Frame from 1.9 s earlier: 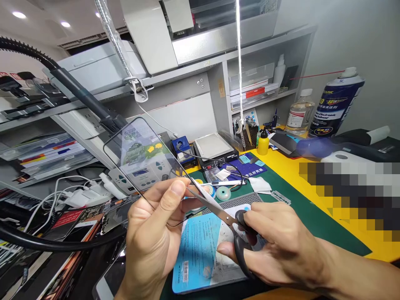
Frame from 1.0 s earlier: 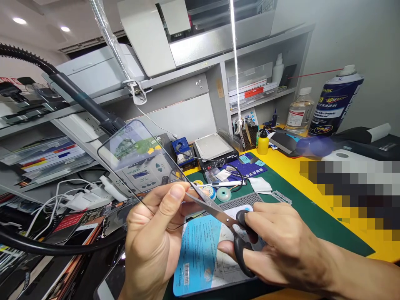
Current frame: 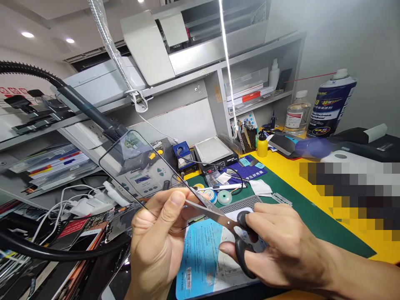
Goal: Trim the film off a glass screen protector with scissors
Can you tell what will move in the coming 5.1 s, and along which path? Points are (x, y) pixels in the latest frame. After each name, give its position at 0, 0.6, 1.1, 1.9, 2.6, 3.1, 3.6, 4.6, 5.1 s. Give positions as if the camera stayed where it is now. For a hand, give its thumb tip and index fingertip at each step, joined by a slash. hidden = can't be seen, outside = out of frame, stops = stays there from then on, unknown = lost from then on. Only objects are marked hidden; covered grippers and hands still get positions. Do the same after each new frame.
black-rimmed glass screen protector: (151, 178) (157, 179) (157, 180) (157, 179) (156, 179) (163, 181) (158, 180) (161, 178) (163, 179)

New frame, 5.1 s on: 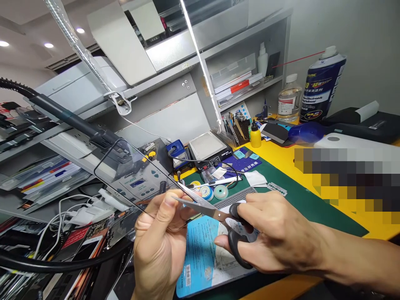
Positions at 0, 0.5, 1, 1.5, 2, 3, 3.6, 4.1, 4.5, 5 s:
black-rimmed glass screen protector: (145, 183) (145, 183) (148, 183) (148, 184) (150, 185) (156, 185) stops
left hand: (175, 195)/(180, 196) (176, 194)/(181, 194) (180, 197)/(184, 194) (179, 195)/(185, 195) (181, 197)/(186, 197) (185, 196)/(189, 194) (183, 195)/(186, 194) (181, 195)/(186, 194) (182, 195)/(185, 195) (184, 195)/(189, 192)

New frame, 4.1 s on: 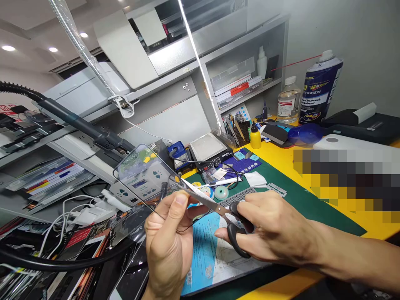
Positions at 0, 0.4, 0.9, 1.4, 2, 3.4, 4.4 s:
black-rimmed glass screen protector: (157, 186) (157, 185) (159, 186) (159, 186) (159, 187) (162, 186) (139, 193)
left hand: (183, 195)/(187, 194) (183, 195)/(186, 195) (185, 195)/(190, 192) (186, 196)/(189, 194) (187, 194)/(192, 193) (189, 195)/(193, 193) (168, 189)/(172, 186)
right hand: (224, 227)/(248, 230) (223, 231)/(247, 232) (223, 226)/(246, 229) (223, 229)/(245, 228) (224, 227)/(246, 229) (225, 226)/(246, 228) (221, 229)/(256, 226)

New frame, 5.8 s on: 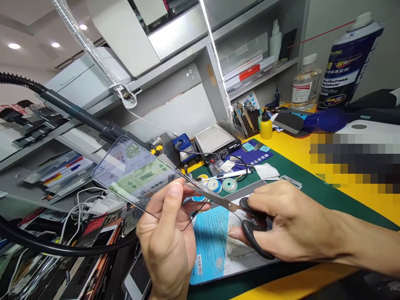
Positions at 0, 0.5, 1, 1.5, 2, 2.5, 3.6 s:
black-rimmed glass screen protector: (150, 182) (153, 180) (151, 184) (139, 185) (163, 197) (140, 252) (208, 271)
black-handled scissors: (233, 207) (233, 210) (234, 199) (234, 189) (228, 183) (252, 186) (263, 209)
left hand: (175, 185)/(182, 181) (175, 183)/(182, 182) (175, 185)/(182, 183) (174, 184)/(181, 182) (198, 198)/(206, 195) (190, 239)/(203, 226) (198, 223)/(204, 221)
right hand: (237, 229)/(274, 223) (239, 233)/(277, 228) (234, 221)/(270, 220) (234, 208)/(271, 212) (221, 221)/(245, 223) (234, 223)/(259, 232) (302, 223)/(316, 223)

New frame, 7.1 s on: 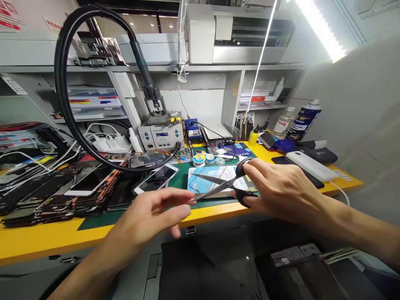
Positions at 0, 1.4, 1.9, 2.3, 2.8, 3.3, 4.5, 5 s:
black-rimmed glass screen protector: (205, 182) (205, 182) (205, 182) (205, 182) (206, 177) (203, 148) (202, 141) (194, 140)
black-handled scissors: (229, 183) (247, 193) (286, 179) (281, 175) (276, 171) (266, 168) (255, 153) (255, 153)
right hand: (243, 187)/(247, 177) (269, 183)/(258, 235) (273, 184)/(288, 198) unknown

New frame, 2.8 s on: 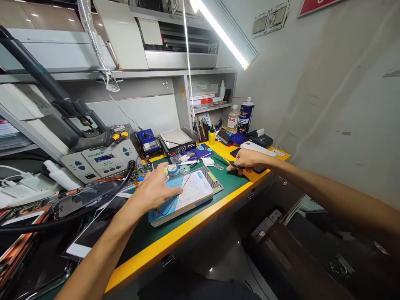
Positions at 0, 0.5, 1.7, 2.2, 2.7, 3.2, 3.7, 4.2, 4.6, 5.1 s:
black-rimmed glass screen protector: (173, 192) (159, 164) (153, 158) (144, 158) (143, 159) (149, 162) (154, 166) (164, 156) (164, 159) (172, 165)
black-handled scissors: (233, 166) (226, 164) (201, 162) stops
left hand: (182, 188)/(169, 164) (166, 159)/(162, 157) (151, 158)/(149, 161) (139, 155)/(138, 160) (138, 156)/(138, 159) (138, 157)/(142, 162) (147, 160)/(149, 166) (138, 151)/(154, 159) (153, 159)/(159, 164) (166, 163)/(171, 169)
right hand: (228, 166)/(238, 170) (225, 166)/(226, 165) (160, 158)/(160, 160) (159, 173)/(162, 179) (160, 168)/(164, 176) (150, 167)/(156, 173) (164, 158)/(170, 162) (169, 163)/(160, 161) (174, 139)/(172, 146) (179, 145)/(174, 149)

